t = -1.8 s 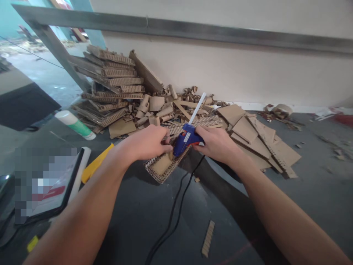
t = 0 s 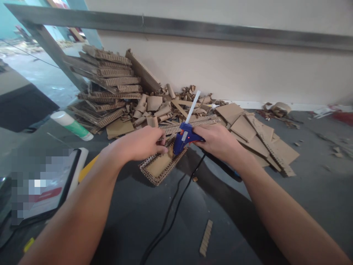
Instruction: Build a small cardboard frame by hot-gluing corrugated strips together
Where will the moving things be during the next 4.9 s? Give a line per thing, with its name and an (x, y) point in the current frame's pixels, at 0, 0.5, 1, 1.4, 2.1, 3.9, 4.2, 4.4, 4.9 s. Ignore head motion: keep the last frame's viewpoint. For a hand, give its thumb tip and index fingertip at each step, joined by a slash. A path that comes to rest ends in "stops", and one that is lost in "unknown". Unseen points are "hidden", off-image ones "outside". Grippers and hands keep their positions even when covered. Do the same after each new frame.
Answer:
blue hot glue gun: (185, 138) (187, 136) (189, 133) (188, 132) (189, 130) (225, 146) (217, 148) stops
rectangular cardboard frame: (161, 163) (161, 163) (161, 162) (162, 163) (167, 163) (172, 178) (171, 177) (171, 178) (169, 172)
left hand: (165, 149)/(160, 147) (165, 149)/(160, 147) (166, 149)/(160, 147) (164, 150)/(157, 149) (165, 153)/(157, 153) (176, 159)/(171, 160) (172, 154)/(165, 157) (167, 147)/(169, 147) (167, 161)/(163, 160)
right hand: (193, 140)/(196, 138) (196, 138)/(198, 136) (198, 135)/(200, 134) (200, 133)/(199, 131) (203, 132)/(200, 129) (224, 153)/(236, 158) (218, 155)/(232, 161) (221, 156)/(238, 163) (220, 156)/(234, 162)

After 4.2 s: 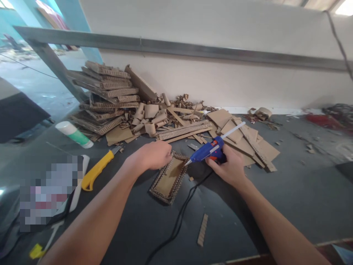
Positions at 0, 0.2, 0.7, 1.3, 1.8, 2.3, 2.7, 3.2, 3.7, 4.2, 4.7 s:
blue hot glue gun: (208, 150) (212, 151) (210, 152) (203, 152) (197, 152) (197, 152) (197, 152) (200, 150) (203, 148) (208, 146) (210, 146)
rectangular cardboard frame: (169, 178) (169, 178) (167, 174) (171, 163) (170, 162) (169, 162) (169, 162) (169, 163) (168, 164) (175, 180) (176, 182)
left hand: (169, 157)/(164, 160) (165, 151)/(166, 151) (166, 164)/(162, 163) (175, 156)/(172, 148) (173, 155)/(171, 148) (171, 155)/(170, 148) (171, 155)/(169, 148) (170, 155)/(168, 148) (170, 156)/(167, 149) (173, 174)/(159, 184) (174, 152)/(176, 155)
right hand: (210, 156)/(221, 161) (212, 156)/(226, 162) (211, 157)/(223, 161) (205, 157)/(210, 158) (202, 158)/(204, 157) (202, 157)/(204, 155) (202, 157)/(204, 156) (204, 155)/(207, 155) (209, 152)/(209, 148) (210, 152)/(216, 153) (208, 153)/(221, 157)

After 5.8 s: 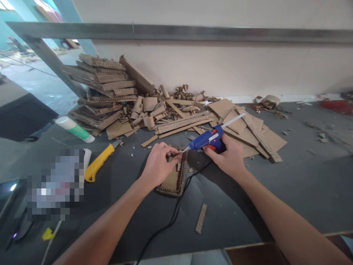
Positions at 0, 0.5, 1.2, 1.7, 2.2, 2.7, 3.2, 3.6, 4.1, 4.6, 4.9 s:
blue hot glue gun: (208, 138) (207, 140) (206, 140) (208, 139) (235, 134) (236, 132) (232, 131) (227, 131) (221, 134) stops
rectangular cardboard frame: (173, 174) (172, 173) (172, 173) (171, 172) (172, 164) (170, 164) (170, 164) (171, 165) (173, 166) (176, 167) (176, 166)
short corrugated cardboard strip: (201, 219) (201, 219) (201, 219) (201, 219) (201, 219) (189, 197) (178, 178) (170, 164) (176, 169) (178, 175) (178, 176)
left hand: (181, 155)/(178, 155) (179, 162)/(179, 161) (177, 159)/(180, 156) (173, 156)/(173, 145) (167, 146)/(165, 140) (201, 214)/(200, 217) (208, 223)/(211, 220) (177, 163)/(170, 160) (175, 160)/(178, 156) (180, 167)/(181, 168) (177, 167)/(182, 167)
right hand: (206, 146)/(219, 150) (206, 146)/(217, 149) (206, 147)/(216, 149) (207, 146)/(219, 149) (227, 134)/(224, 135) (229, 132)/(225, 136) (223, 133)/(222, 136) (217, 137)/(221, 141) (213, 140)/(220, 143) stops

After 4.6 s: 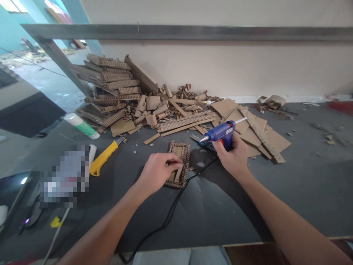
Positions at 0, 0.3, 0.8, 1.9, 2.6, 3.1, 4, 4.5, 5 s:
blue hot glue gun: (221, 133) (221, 134) (219, 135) (218, 135) (215, 137) (215, 137) (215, 137) (207, 142) (204, 144)
short corrugated cardboard strip: (179, 172) (178, 173) (178, 172) hidden hidden hidden hidden (166, 143) (173, 151)
left hand: (181, 164)/(182, 166) (178, 164)/(183, 165) (177, 173)/(183, 166) (180, 170)/(181, 161) (179, 166)/(180, 164) (174, 163)/(178, 160) (171, 154)/(172, 157) (162, 145)/(164, 142) (167, 155)/(167, 156)
right hand: (213, 140)/(220, 143) (214, 140)/(220, 143) (213, 141)/(219, 144) (212, 142)/(219, 145) (210, 144)/(216, 145) (210, 144)/(217, 146) (211, 144)/(216, 144) (206, 148)/(215, 150) (206, 147)/(214, 149)

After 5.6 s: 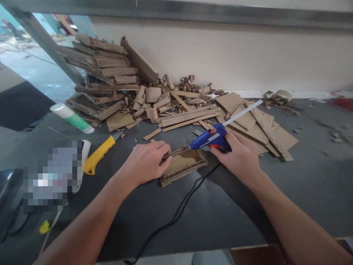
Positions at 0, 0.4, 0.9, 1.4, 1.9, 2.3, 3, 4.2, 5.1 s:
blue hot glue gun: (211, 138) (206, 140) (203, 142) (206, 142) (210, 141) (214, 139) (214, 134) (198, 139) (198, 139)
rectangular cardboard frame: (182, 165) (182, 163) (182, 164) (183, 164) (183, 163) (183, 162) (180, 167) (186, 168) (189, 168)
left hand: (169, 156)/(167, 156) (170, 153)/(169, 154) (170, 153)/(169, 154) (170, 154)/(168, 153) (170, 154)/(168, 154) (170, 154)/(167, 154) (170, 157)/(171, 158) (189, 165)/(189, 163) (190, 172)/(194, 170)
right hand: (214, 144)/(218, 141) (212, 145)/(213, 142) (213, 145)/(210, 141) (218, 145)/(214, 141) (223, 143)/(218, 138) (226, 142)/(221, 134) (213, 139)/(219, 143) (198, 164)/(194, 168) (195, 167)/(200, 169)

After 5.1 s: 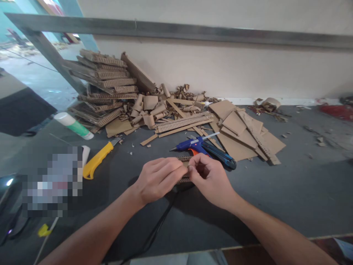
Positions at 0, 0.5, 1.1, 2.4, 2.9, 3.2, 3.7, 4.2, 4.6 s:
rectangular cardboard frame: (181, 172) (176, 172) (175, 174) (173, 172) (172, 175) (174, 175) (176, 171) (179, 172) (178, 173)
left hand: (182, 175)/(186, 174) (168, 161)/(175, 161) (181, 165)/(176, 161) (173, 166)/(169, 159) (174, 168)/(169, 160) (175, 169)/(174, 159) (175, 165)/(177, 157) (176, 167)/(179, 157) (175, 165)/(175, 159)
right hand: (187, 171)/(191, 173) (189, 168)/(190, 171) (184, 172)/(186, 167) (188, 164)/(184, 165) (190, 164)/(186, 165) (190, 163)/(187, 163) (192, 159)/(196, 149) (192, 162)/(193, 159) (190, 163)/(192, 160)

